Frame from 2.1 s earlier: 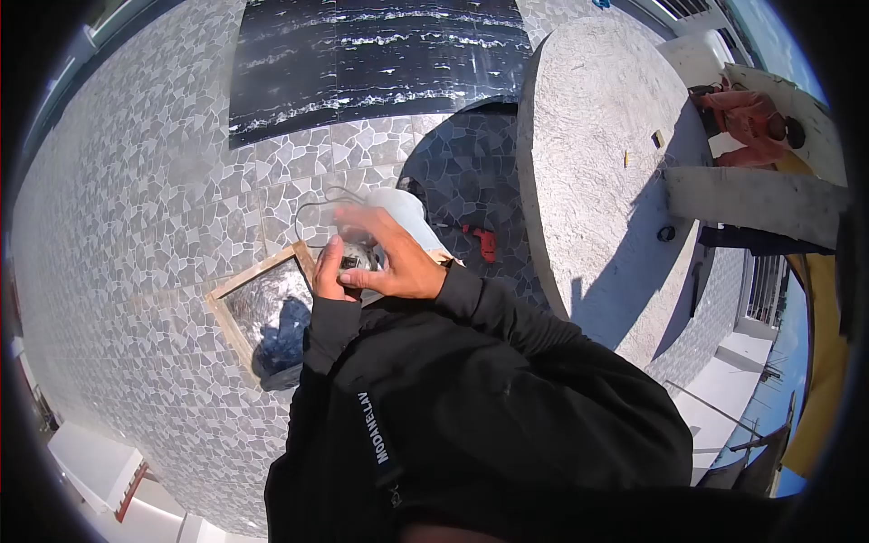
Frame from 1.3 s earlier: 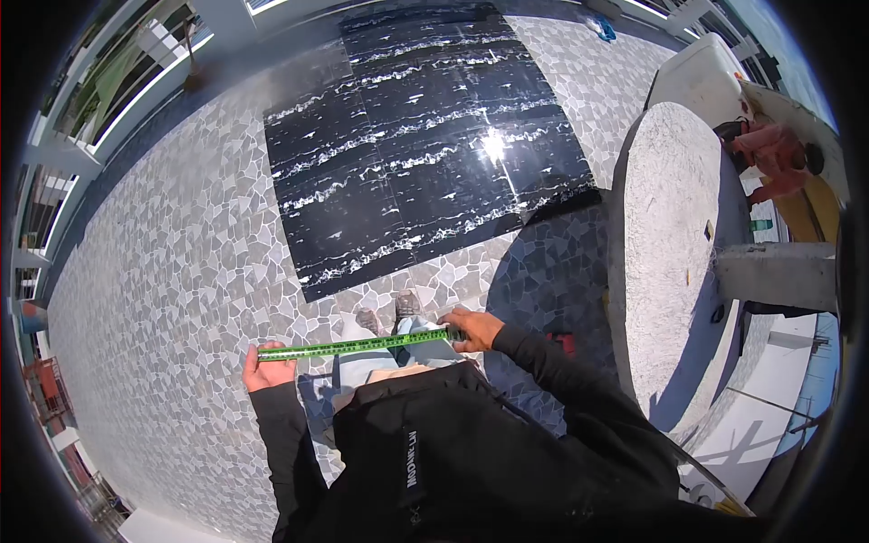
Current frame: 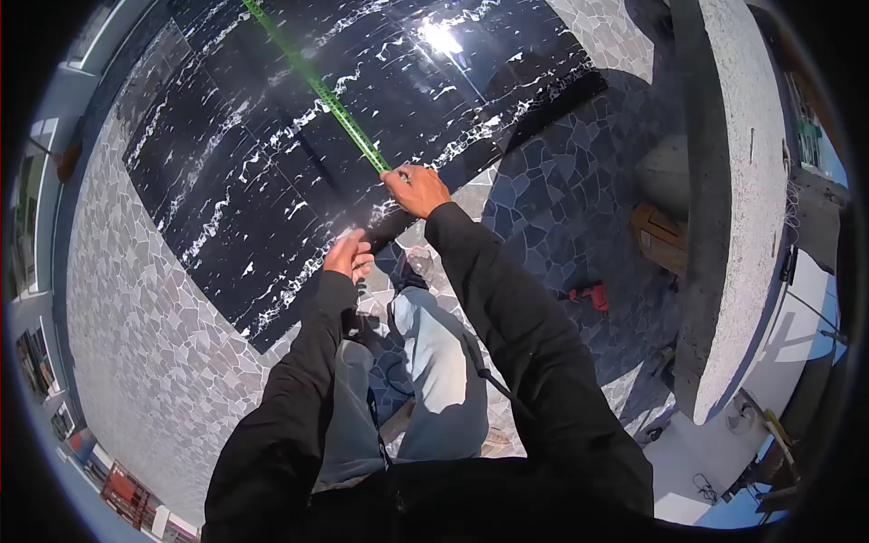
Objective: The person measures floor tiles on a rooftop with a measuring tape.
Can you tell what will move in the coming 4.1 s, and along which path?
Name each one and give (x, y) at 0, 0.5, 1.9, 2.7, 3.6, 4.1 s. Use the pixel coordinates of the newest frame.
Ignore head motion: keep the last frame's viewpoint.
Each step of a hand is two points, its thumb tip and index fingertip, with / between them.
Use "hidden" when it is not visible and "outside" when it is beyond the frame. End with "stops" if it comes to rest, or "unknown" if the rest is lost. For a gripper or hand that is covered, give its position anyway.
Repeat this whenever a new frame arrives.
tape measure with green blade: (399, 178) (410, 202) (467, 251) (464, 238) (465, 250) (459, 255)
left hand: (352, 240)/(364, 241) (358, 139)/(366, 140) (367, 102)/(363, 102) (373, 105)/(374, 108) (374, 125)/(373, 127) (366, 132)/(363, 135)
right hand: (386, 177)/(396, 178) (413, 207)/(417, 201) (467, 253)/(471, 244) (457, 242)/(465, 231) (465, 251)/(471, 243) (460, 255)/(465, 247)

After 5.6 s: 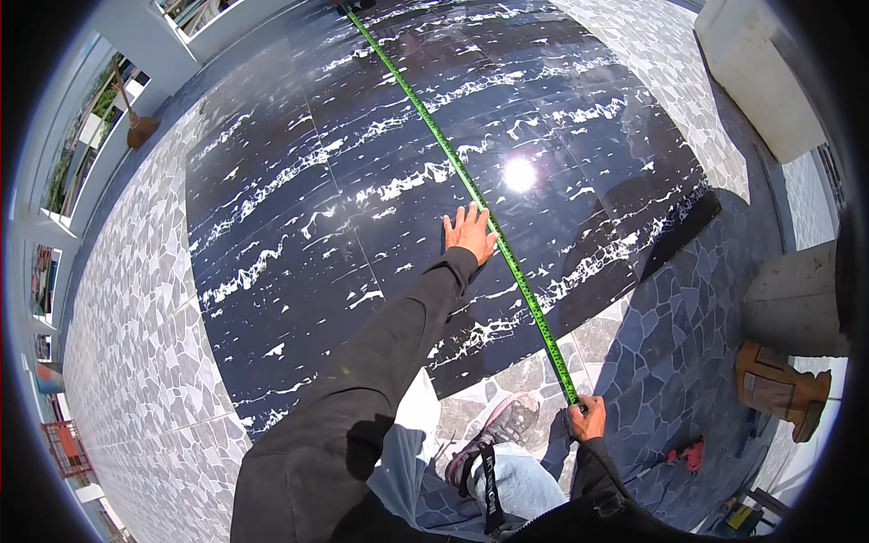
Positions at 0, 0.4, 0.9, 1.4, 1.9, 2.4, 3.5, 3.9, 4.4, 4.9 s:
tape measure with green blade: (580, 409) (578, 406) (579, 394) (584, 389) stops
left hand: (493, 235)/(485, 210) (496, 237)/(484, 207) (495, 238)/(489, 208) (499, 239)/(500, 217) (499, 239)/(499, 216) (500, 239)/(500, 216) (499, 238)/(498, 214) (502, 239)/(499, 215) (558, 267)/(561, 238) (584, 499)/(585, 508)
right hand: (575, 409)/(581, 400) (574, 406)/(579, 396) (574, 392)/(580, 383) (578, 391)/(583, 380) stops

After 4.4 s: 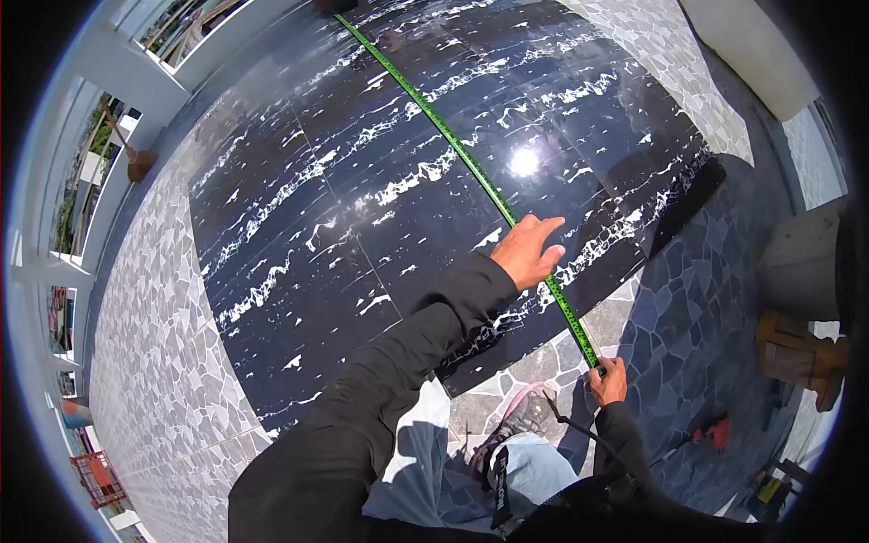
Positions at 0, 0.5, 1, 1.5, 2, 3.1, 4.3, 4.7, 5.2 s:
tape measure with green blade: (600, 371) (601, 369) (601, 370) (616, 389) outside (86, 420) (77, 253) (105, 231) (161, 234)
left hand: (555, 255)/(555, 225) (596, 490)/(600, 498) (595, 489)/(598, 499) (589, 498)/(609, 467) unknown
right hand: (596, 371)/(602, 361) (597, 372)/(603, 361) (597, 371)/(604, 360) (608, 391)/(614, 378) outside/(579, 542) (81, 410)/(90, 413) (76, 246)/(82, 249) (105, 226)/(111, 230) (160, 229)/(166, 234)

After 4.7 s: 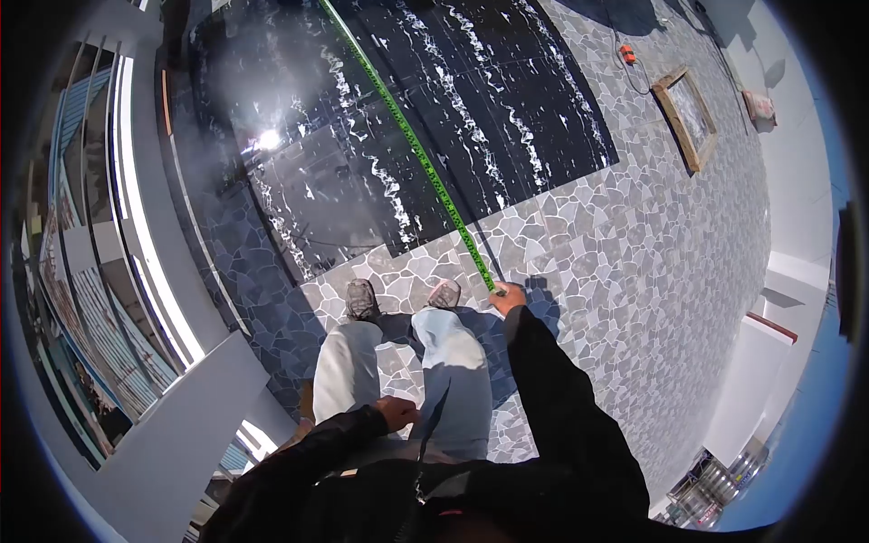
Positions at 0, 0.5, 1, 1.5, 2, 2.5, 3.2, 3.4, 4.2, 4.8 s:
tape measure with green blade: (497, 293) (472, 247) (461, 241) (470, 241) (476, 249) (477, 256) (479, 257) (480, 256) (494, 251) (484, 254)
left hand: (420, 414)/(413, 416) (427, 298)/(433, 294) (401, 306)/(407, 302) (398, 306)/(404, 300) (402, 305)/(407, 300) stops
right hand: (491, 296)/(494, 283) (466, 250)/(472, 240) (456, 243)/(463, 235) (463, 242)/(470, 235) (469, 250)/(474, 244) (471, 257)/(476, 253) (473, 259)/(480, 252) (474, 257)/(480, 251) (489, 252)/(493, 247) (480, 255)/(483, 249)

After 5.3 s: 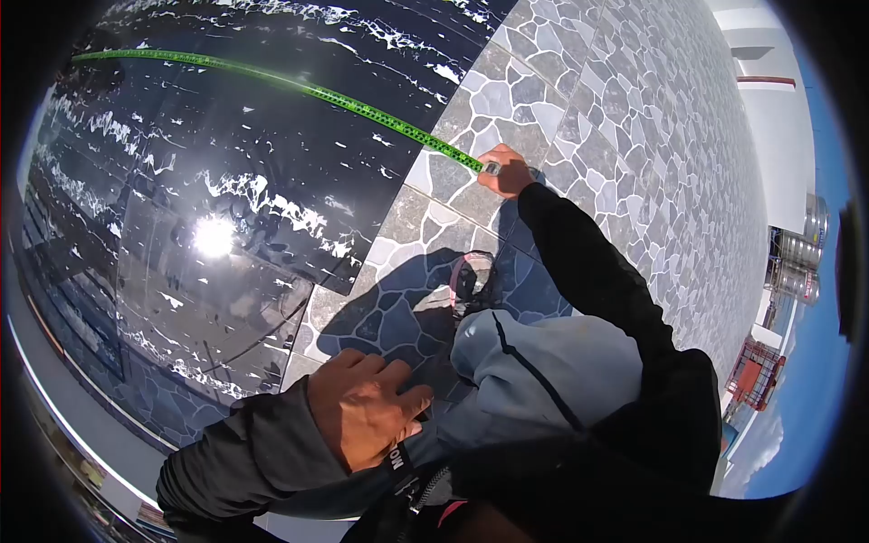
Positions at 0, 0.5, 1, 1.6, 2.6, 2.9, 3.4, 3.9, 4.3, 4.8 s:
tape measure with green blade: (490, 168) (490, 166) (493, 163) (493, 162) (422, 186) (416, 184) (401, 161) (437, 205) (694, 452) (769, 373)
left hand: (413, 429)/(426, 394) (413, 427)/(423, 393) (410, 428)/(419, 395) (411, 430)/(418, 398) (420, 417)/(412, 392) (376, 345)/(377, 298) (374, 324)/(373, 275) (409, 340)/(387, 304) (564, 494)/(549, 469) (734, 371)/(726, 366)
right hand: (480, 178)/(481, 165) (481, 174)/(481, 161) (483, 171)/(483, 160) (484, 169)/(486, 160) (406, 188)/(400, 175) (402, 197)/(400, 182) (389, 182)/(393, 169) (433, 228)/(425, 211) (683, 483)/(676, 449) (789, 386)/(780, 353)

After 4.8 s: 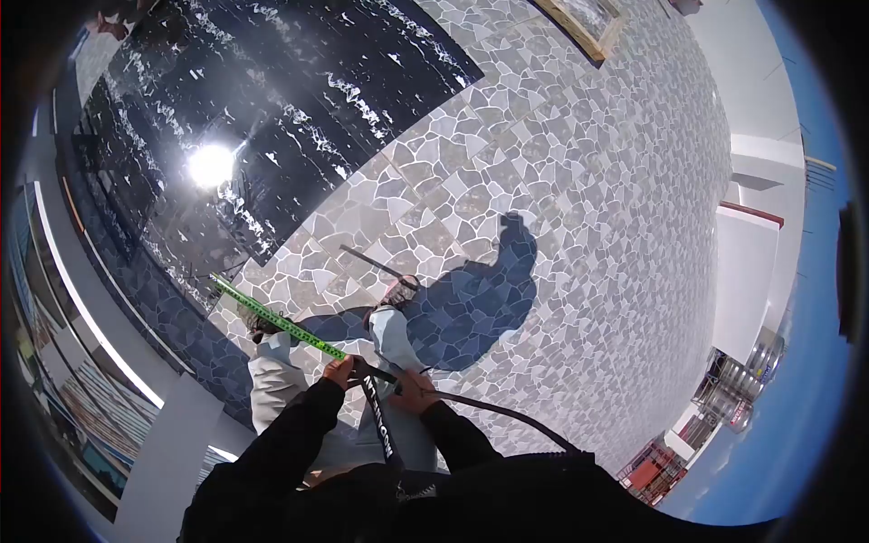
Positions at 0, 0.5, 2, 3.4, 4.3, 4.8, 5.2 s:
tape measure with green blade: (386, 381) (575, 325) (545, 102) (541, 92) stops
left hand: (350, 356)/(359, 358) (393, 194)/(406, 198) (555, 114)/(555, 114) (549, 109)/(549, 109) (542, 99)/(542, 101) stops
right hand: (392, 397)/(394, 375) (562, 344)/(560, 322) (544, 104)/(539, 100) (541, 93)/(535, 89) stops

